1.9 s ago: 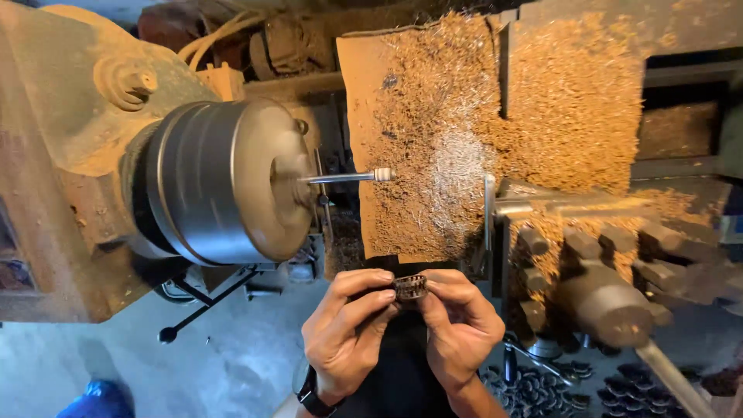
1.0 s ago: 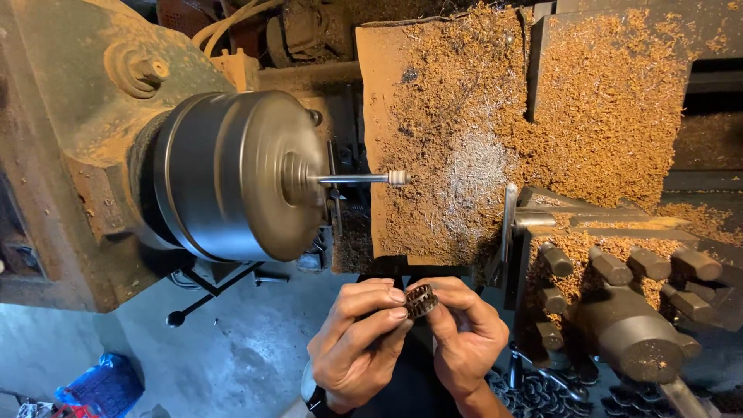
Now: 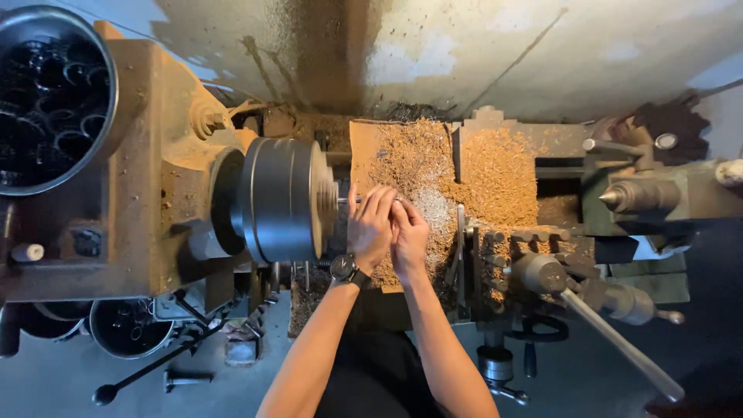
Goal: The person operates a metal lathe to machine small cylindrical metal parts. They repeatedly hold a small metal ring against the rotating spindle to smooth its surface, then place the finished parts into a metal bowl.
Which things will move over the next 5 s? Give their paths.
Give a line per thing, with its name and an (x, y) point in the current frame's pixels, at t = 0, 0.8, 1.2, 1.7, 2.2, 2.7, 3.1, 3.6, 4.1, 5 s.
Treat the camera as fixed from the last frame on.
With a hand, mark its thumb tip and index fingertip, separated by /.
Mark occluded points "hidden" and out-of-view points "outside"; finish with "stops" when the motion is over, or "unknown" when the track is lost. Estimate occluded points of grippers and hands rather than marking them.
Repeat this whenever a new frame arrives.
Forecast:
right hand: (397, 205)/(394, 195) (399, 198)/(393, 195) (398, 198)/(392, 193) (399, 195)/(393, 192) stops

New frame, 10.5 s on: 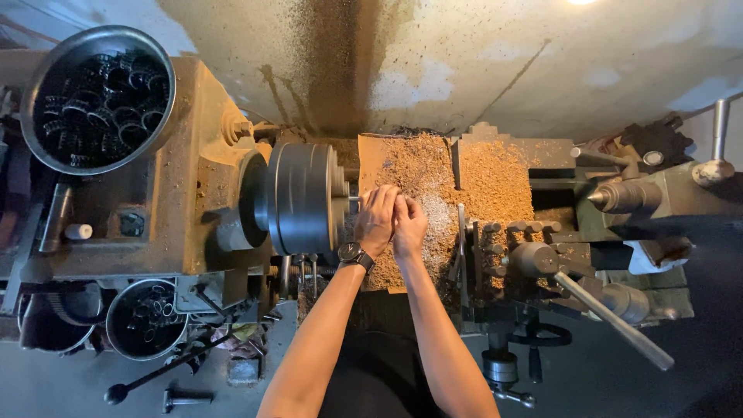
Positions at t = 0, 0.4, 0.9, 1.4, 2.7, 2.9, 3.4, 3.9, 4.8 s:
small slotted metal ring: hidden hidden (421, 278) (421, 285) (403, 207) (401, 198) stops
left hand: (395, 203)/(396, 188) (393, 210)/(396, 184) (402, 282)/(400, 269) (410, 293)/(412, 284) (399, 210)/(402, 190) (398, 201)/(399, 188) stops
right hand: (401, 196)/(394, 197) (407, 190)/(397, 207) (412, 283)/(434, 265) (412, 293)/(434, 274) (406, 202)/(397, 193) (399, 205)/(396, 194) (401, 200)/(397, 196) stops

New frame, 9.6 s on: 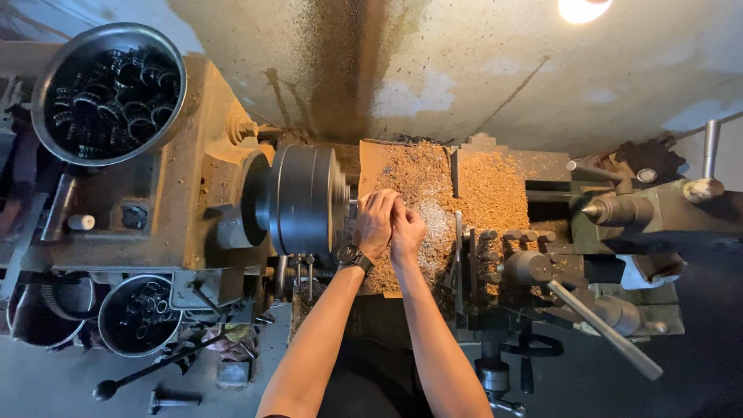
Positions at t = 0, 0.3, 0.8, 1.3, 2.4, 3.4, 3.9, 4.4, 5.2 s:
small slotted metal ring: hidden hidden hidden hidden hidden hidden (414, 256) (410, 287) (252, 340)
left hand: (393, 205)/(395, 191) (394, 206)/(396, 193) (395, 205)/(397, 191) (393, 206)/(395, 192) (395, 208)/(396, 196) (393, 209)/(395, 192) (390, 285)/(390, 269) (394, 296)/(392, 282) (253, 346)/(246, 338)
right hand: (399, 202)/(393, 204) (400, 201)/(392, 202) (399, 202)/(394, 205) (397, 203)/(390, 208) (398, 206)/(393, 202) (402, 199)/(393, 207) (406, 261)/(419, 244) (402, 296)/(422, 274) (473, 255)/(471, 245)

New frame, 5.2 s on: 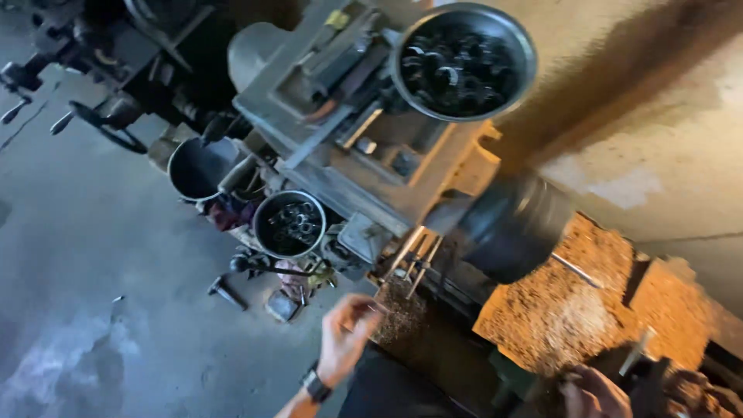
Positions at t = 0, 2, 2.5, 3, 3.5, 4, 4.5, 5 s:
small slotted metal ring: hidden (499, 172) (538, 389) (564, 398) (550, 386) (554, 311) (555, 285) (558, 284)
left hand: (377, 313)/(374, 302) (489, 165)/(512, 156) (522, 369)/(530, 368) (544, 394)/(552, 375) (533, 381)/(545, 362) (544, 332)/(559, 306) (555, 289)/(567, 279) (557, 289)/(566, 277)

